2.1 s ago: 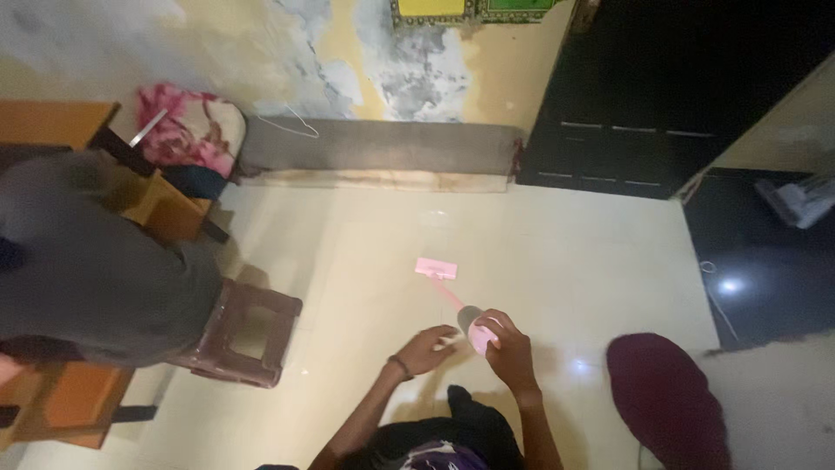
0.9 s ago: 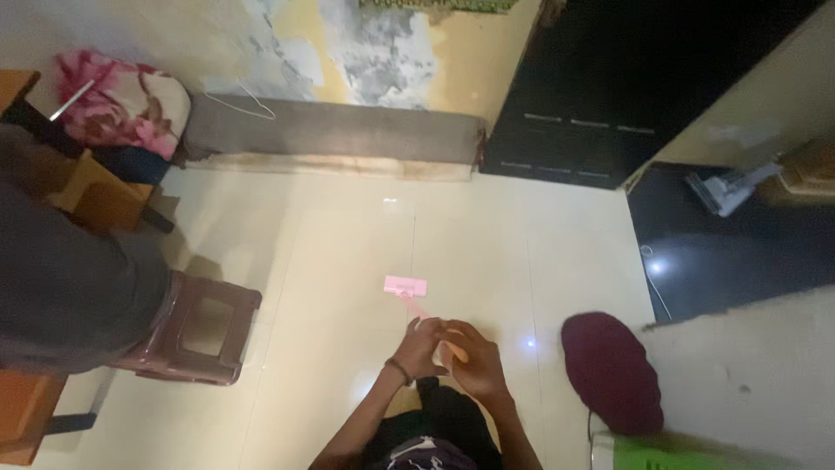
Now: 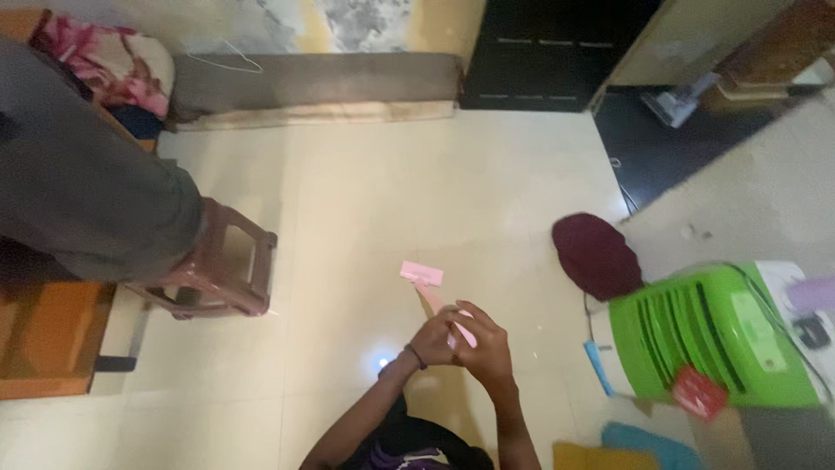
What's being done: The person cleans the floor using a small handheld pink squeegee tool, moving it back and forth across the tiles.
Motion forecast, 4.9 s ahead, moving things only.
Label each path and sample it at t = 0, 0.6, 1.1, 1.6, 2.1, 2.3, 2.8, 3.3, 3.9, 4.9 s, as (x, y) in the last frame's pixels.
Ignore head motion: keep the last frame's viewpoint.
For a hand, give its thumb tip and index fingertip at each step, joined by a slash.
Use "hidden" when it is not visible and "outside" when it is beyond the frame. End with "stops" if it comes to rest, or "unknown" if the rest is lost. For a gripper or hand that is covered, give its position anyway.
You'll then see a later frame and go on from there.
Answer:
pink stick vacuum cleaner: (437, 308) outside outside (526, 338) (514, 228) (511, 201) (499, 158) (505, 188) (477, 306) outside
left hand: (470, 359)/(470, 318) outside outside/(459, 435) (461, 376)/(450, 354) (443, 293)/(435, 279) (439, 280)/(428, 271) (472, 238)/(463, 229) (463, 242)/(454, 232) (425, 343)/(416, 329) outside
right hand: (452, 328)/(452, 312) outside outside (538, 375)/(545, 363) (538, 250)/(536, 236) (529, 219)/(526, 208) (512, 173)/(511, 157) (525, 202)/(526, 185) (496, 322)/(501, 308) outside

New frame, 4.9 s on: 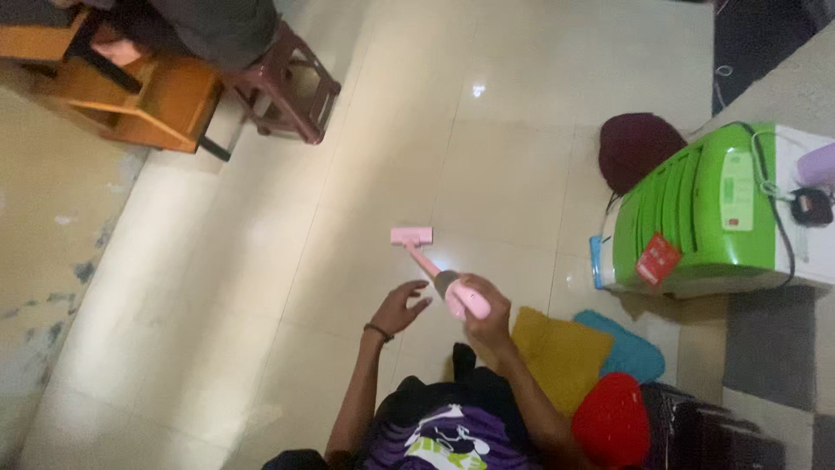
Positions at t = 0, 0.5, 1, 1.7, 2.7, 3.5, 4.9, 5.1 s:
pink stick vacuum cleaner: (444, 281) (454, 334) outside (370, 409) (114, 354) outside outside outside
left hand: (429, 303)/(426, 285) (410, 394)/(403, 373) outside (382, 456)/(369, 438) (183, 374)/(173, 374) (99, 422)/(95, 429) (7, 423)/outside (46, 464)/(42, 467)
right hand: (461, 298)/(462, 282) (497, 337)/(513, 321) (534, 466)/(521, 438) (414, 385)/(399, 383) (151, 314)/(123, 322) outside outside outside

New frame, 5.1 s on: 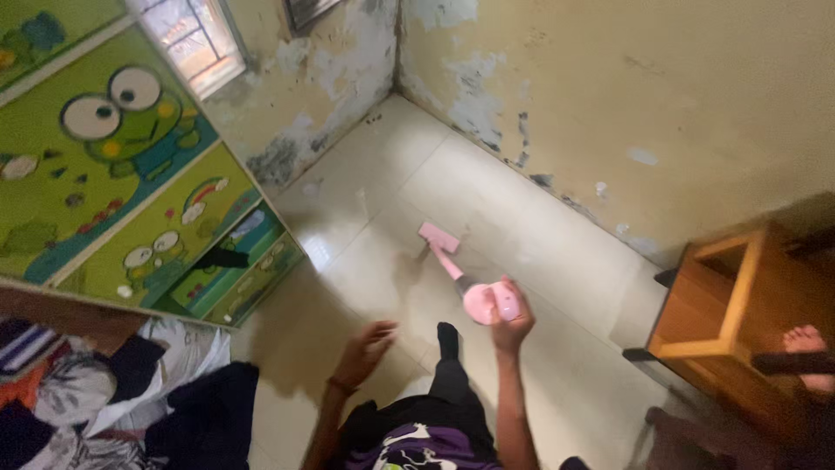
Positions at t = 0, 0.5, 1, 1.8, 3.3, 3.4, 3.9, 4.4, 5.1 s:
pink stick vacuum cleaner: (466, 285) (435, 448) outside outside (465, 186) (465, 181) (472, 192) (467, 208) (460, 364)
left hand: (391, 340)/(392, 326) (335, 431)/(336, 412) outside outside (440, 235)/(435, 223) (445, 234)/(440, 223) (443, 238)/(439, 229) (440, 266)/(436, 256) (409, 418)/(406, 399)
right hand: (496, 301)/(504, 284) outside/(452, 460) outside outside (469, 206)/(464, 191) (467, 202)/(462, 190) (489, 216)/(482, 199) (481, 220)/(478, 205) (469, 399)/(466, 385)

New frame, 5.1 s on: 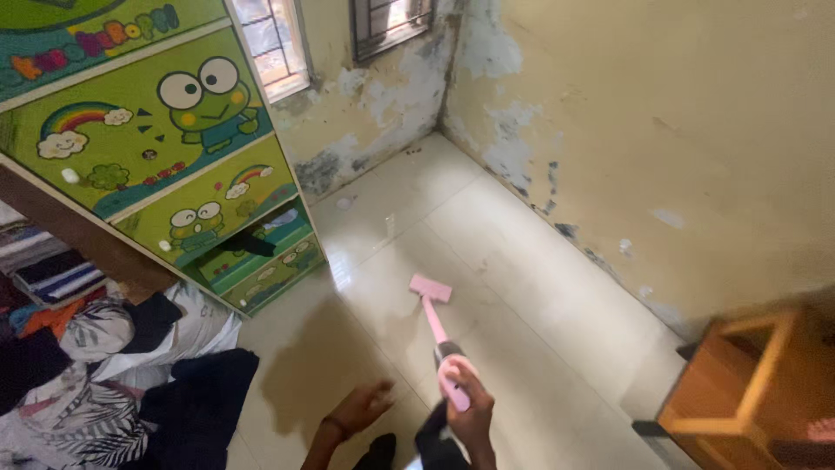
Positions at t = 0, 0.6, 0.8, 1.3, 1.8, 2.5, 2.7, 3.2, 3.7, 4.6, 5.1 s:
pink stick vacuum cleaner: (447, 351) outside outside outside outside (466, 325) (487, 277) (486, 224) (488, 235) (396, 460) outside
left hand: (392, 402)/(391, 384) outside outside outside outside (470, 340)/(471, 324) (462, 288)/(460, 277) (430, 263)/(425, 260) (442, 258)/(438, 255) outside/(301, 464) outside
right hand: (452, 387)/(450, 372) outside outside outside outside (493, 346)/(499, 339) (512, 286)/(514, 279) (510, 228)/(514, 224) (515, 245)/(517, 232) outside/(414, 465) outside

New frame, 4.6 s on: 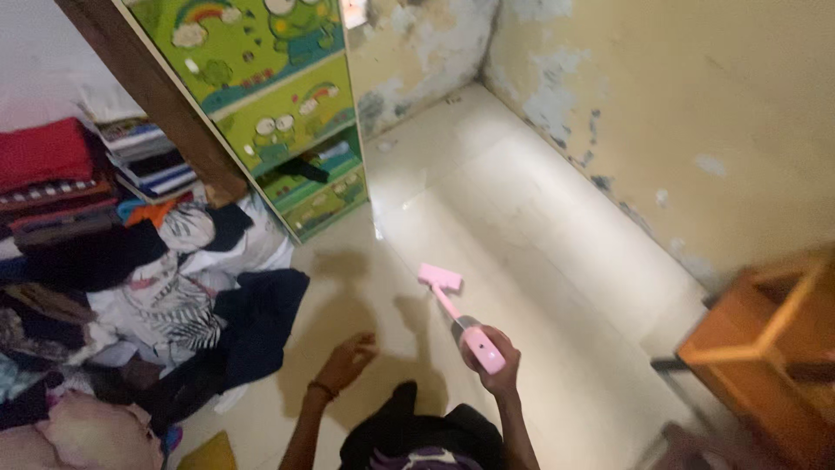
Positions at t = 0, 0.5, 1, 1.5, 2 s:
pink stick vacuum cleaner: (463, 326) outside outside outside (476, 381)
left hand: (372, 355)/(372, 338) outside/(397, 457) outside outside (438, 417)/(439, 401)
right hand: (473, 352)/(480, 330) outside outside outside (475, 413)/(488, 390)

